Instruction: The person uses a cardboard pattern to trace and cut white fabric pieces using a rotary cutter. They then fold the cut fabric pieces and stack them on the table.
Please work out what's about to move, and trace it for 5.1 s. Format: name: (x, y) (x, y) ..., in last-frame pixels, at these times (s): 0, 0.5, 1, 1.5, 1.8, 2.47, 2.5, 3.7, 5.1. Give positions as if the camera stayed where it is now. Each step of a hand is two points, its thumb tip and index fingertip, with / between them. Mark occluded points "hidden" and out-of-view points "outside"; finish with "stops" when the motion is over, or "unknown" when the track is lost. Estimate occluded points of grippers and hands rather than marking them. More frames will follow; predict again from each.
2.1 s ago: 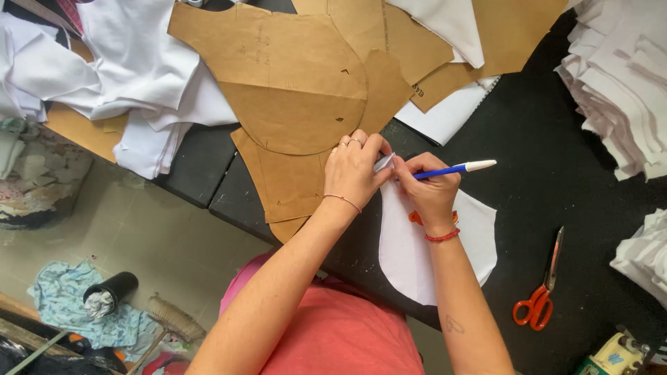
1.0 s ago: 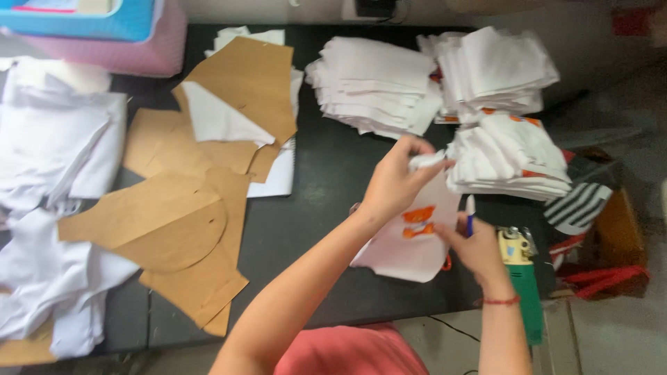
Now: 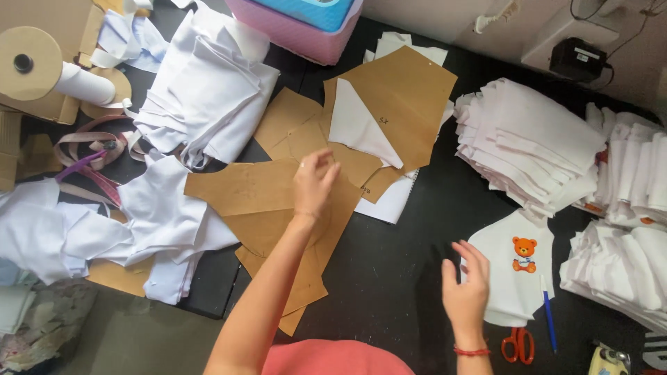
blue pen with white cap: (548, 315) (548, 315) (548, 315) (548, 315) (549, 315) (539, 313) (542, 328) (489, 329) (497, 341)
small plain white fabric piece: (357, 127) (367, 127) (409, 309) (413, 324) (408, 320) stops
small cardboard pattern: (287, 279) (287, 279) (287, 279) (287, 279) (287, 279) (272, 273) (277, 274) (412, 318) (407, 315)
left hand: (336, 166)/(331, 152) (387, 135)/(383, 142) (376, 307)/(377, 283) (361, 329)/(363, 295) (423, 361)/(438, 327) (316, 300)/(319, 287) (314, 300)/(319, 290) (380, 297)/(390, 283) (402, 337)/(414, 319)
right hand: (449, 263)/(453, 246) (417, 255)/(414, 242) (430, 318)/(428, 306) (459, 346)/(482, 322) (555, 342)/(570, 343) (498, 334)/(514, 327) (491, 332)/(507, 327) (457, 322)/(461, 319) (484, 315)/(453, 311)

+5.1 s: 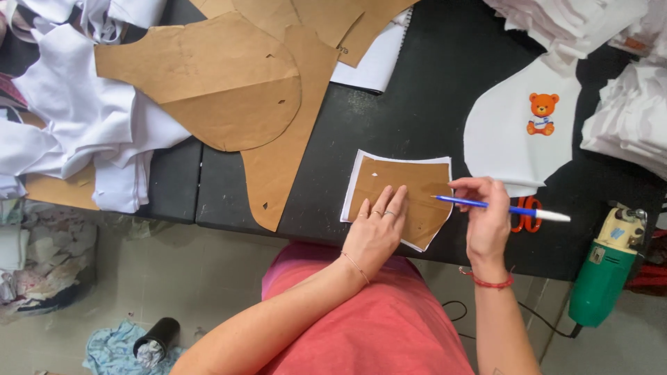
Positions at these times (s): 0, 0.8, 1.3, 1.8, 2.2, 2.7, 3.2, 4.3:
blue pen with white cap: (502, 207) (373, 157) (414, 156) (493, 176) (479, 181) (491, 176) (397, 235) (486, 225)
left hand: (394, 221)/(406, 201) (396, 221)/(402, 207) (378, 201)/(387, 183) (378, 207)/(391, 186) (368, 221)/(381, 189) (371, 206)/(388, 182) (355, 212)/(360, 206) (370, 221)/(349, 196)
right hand: (488, 180)/(451, 183) (358, 175)/(355, 169) (387, 159)/(386, 152) (463, 169)/(461, 164) (437, 173)/(438, 168) (460, 171)/(459, 165) (379, 232)/(368, 230) (580, 245)/(605, 244)

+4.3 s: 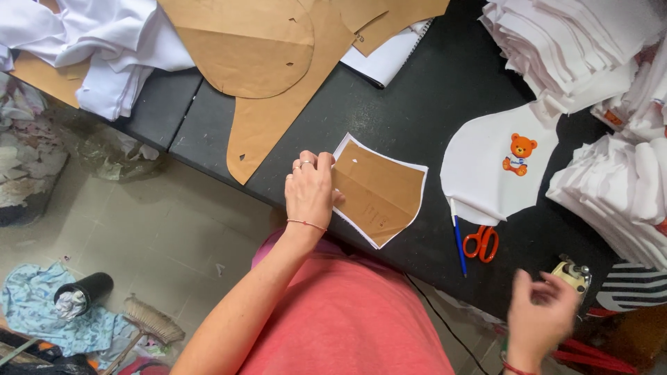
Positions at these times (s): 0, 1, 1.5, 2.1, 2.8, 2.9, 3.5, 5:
small plain white fabric piece: (375, 190) (375, 190) (375, 190) (375, 190) (368, 186) (367, 186) (364, 184) (358, 178)
small cardboard pattern: (376, 191) (384, 192) (343, 139) (244, 79) stops
green electric rotary cutter: (568, 283) (423, 322) (426, 307) (403, 286) (387, 281) (381, 276) (356, 250) (253, 224)
left hand: (339, 201)/(326, 166) (350, 192)/(335, 162) (296, 132)/(293, 137) (283, 195)/(287, 191) (281, 198)/(287, 200) (279, 198)/(287, 201) (283, 201)/(288, 200) (301, 178)/(289, 178)
right hand: (526, 273)/(547, 276) (417, 326)/(423, 305) (422, 323)/(427, 296) (414, 305)/(414, 277) (400, 293)/(403, 268) (395, 289)/(397, 265) (366, 266)/(376, 233) (282, 219)/(296, 231)

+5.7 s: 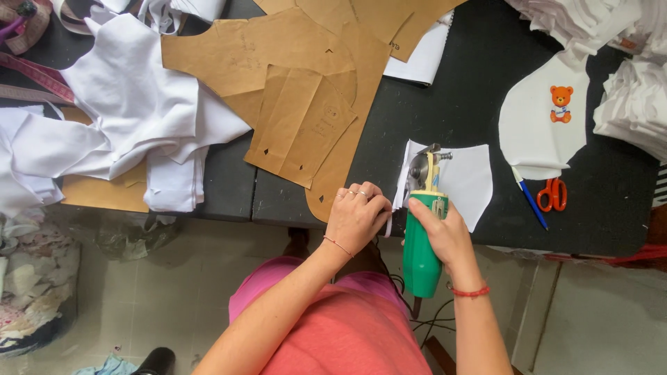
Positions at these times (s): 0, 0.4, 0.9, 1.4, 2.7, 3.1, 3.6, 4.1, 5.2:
small plain white fabric piece: (452, 185) (444, 182) (446, 182) (436, 198) (419, 191) (418, 191) (416, 191) (416, 191) (576, 106)
green electric rotary cutter: (425, 224) (449, 203) (567, 262) (549, 252) (522, 216) (507, 198) (493, 180) (491, 159) (634, 229)
long white fabric strip: (400, 193) (366, 189) (340, 156) stops
left hand: (385, 207)/(382, 208) (350, 181)/(349, 176) (467, 254)/(469, 226) (470, 212)/(454, 180) (474, 216)/(441, 168) (474, 216)/(441, 169) (474, 215)/(441, 169) (478, 218)/(442, 170) (629, 134)/(647, 128)
right hand: (391, 199)/(411, 204) (443, 197)/(441, 194) (550, 263)/(554, 249) (542, 268)/(536, 244) (509, 235)/(510, 206) (494, 218)/(496, 189) (475, 196)/(481, 169) (475, 176)/(484, 147) (607, 233)/(657, 230)

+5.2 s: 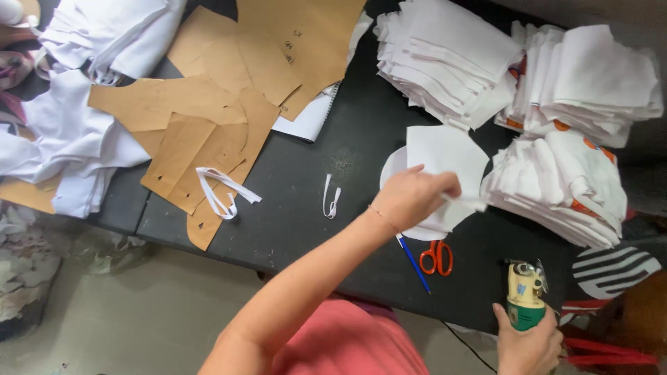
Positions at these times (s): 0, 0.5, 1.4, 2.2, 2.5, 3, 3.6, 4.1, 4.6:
small cardboard pattern: (193, 161) (193, 161) (193, 161) (193, 161) (221, 147) (272, 162) (250, 70) stops
green electric rotary cutter: (526, 307) (486, 297) stops
large rounded cardboard pattern: (177, 112) (177, 112) (177, 112) (157, 102) (221, 110) (296, 127) (274, 84) stops
long white fabric piece: (127, 148) (127, 148) (127, 148) (127, 148) (127, 148) (166, 116) (141, 76) (255, 209) (282, 226)
long white fabric strip: (223, 192) (223, 192) outside hidden hidden hidden hidden hidden hidden
thin white fabric trimming: (330, 197) (288, 192) outside hidden hidden hidden hidden hidden hidden
left hand: (440, 194)/(451, 189) (280, 184)/(268, 185) outside (112, 127)/(69, 92) (154, 137)/(124, 99) (148, 118)/(138, 94) (121, 127)/(142, 100) (166, 194)/(182, 206) (214, 257)/(207, 237)
right hand: (496, 307)/(547, 311) (402, 236)/(415, 215) (212, 184)/(215, 173) (219, 165)/(245, 158) (235, 145)/(244, 152) (287, 151)/(290, 150) (112, 135)/(102, 33) (339, 229)/(334, 226) (328, 247)/(332, 238)

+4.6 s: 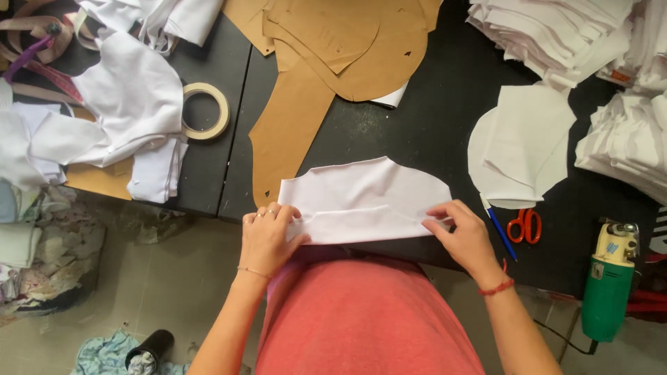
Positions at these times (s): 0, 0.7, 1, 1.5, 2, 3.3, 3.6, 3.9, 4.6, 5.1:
long white fabric piece: (365, 202) (349, 191) (348, 190) (352, 189) (351, 188) (348, 193) (360, 191) (354, 191) stops
left hand: (303, 238)/(296, 219) (293, 194)/(283, 186) (289, 196)/(278, 191) (287, 196)/(279, 188) (284, 193)/(275, 184) (263, 187)/(251, 181) (299, 199)/(288, 195) (283, 192)/(267, 187) (269, 196)/(262, 200) (267, 198)/(257, 198)
right hand: (424, 224)/(429, 215) (411, 184)/(412, 179) (408, 174)/(407, 168) (385, 157)/(396, 160) (376, 159)/(377, 154) (315, 219)/(310, 208) (330, 206)/(325, 185) (332, 207)/(326, 184) (330, 221)/(331, 215) (332, 220)/(336, 217)

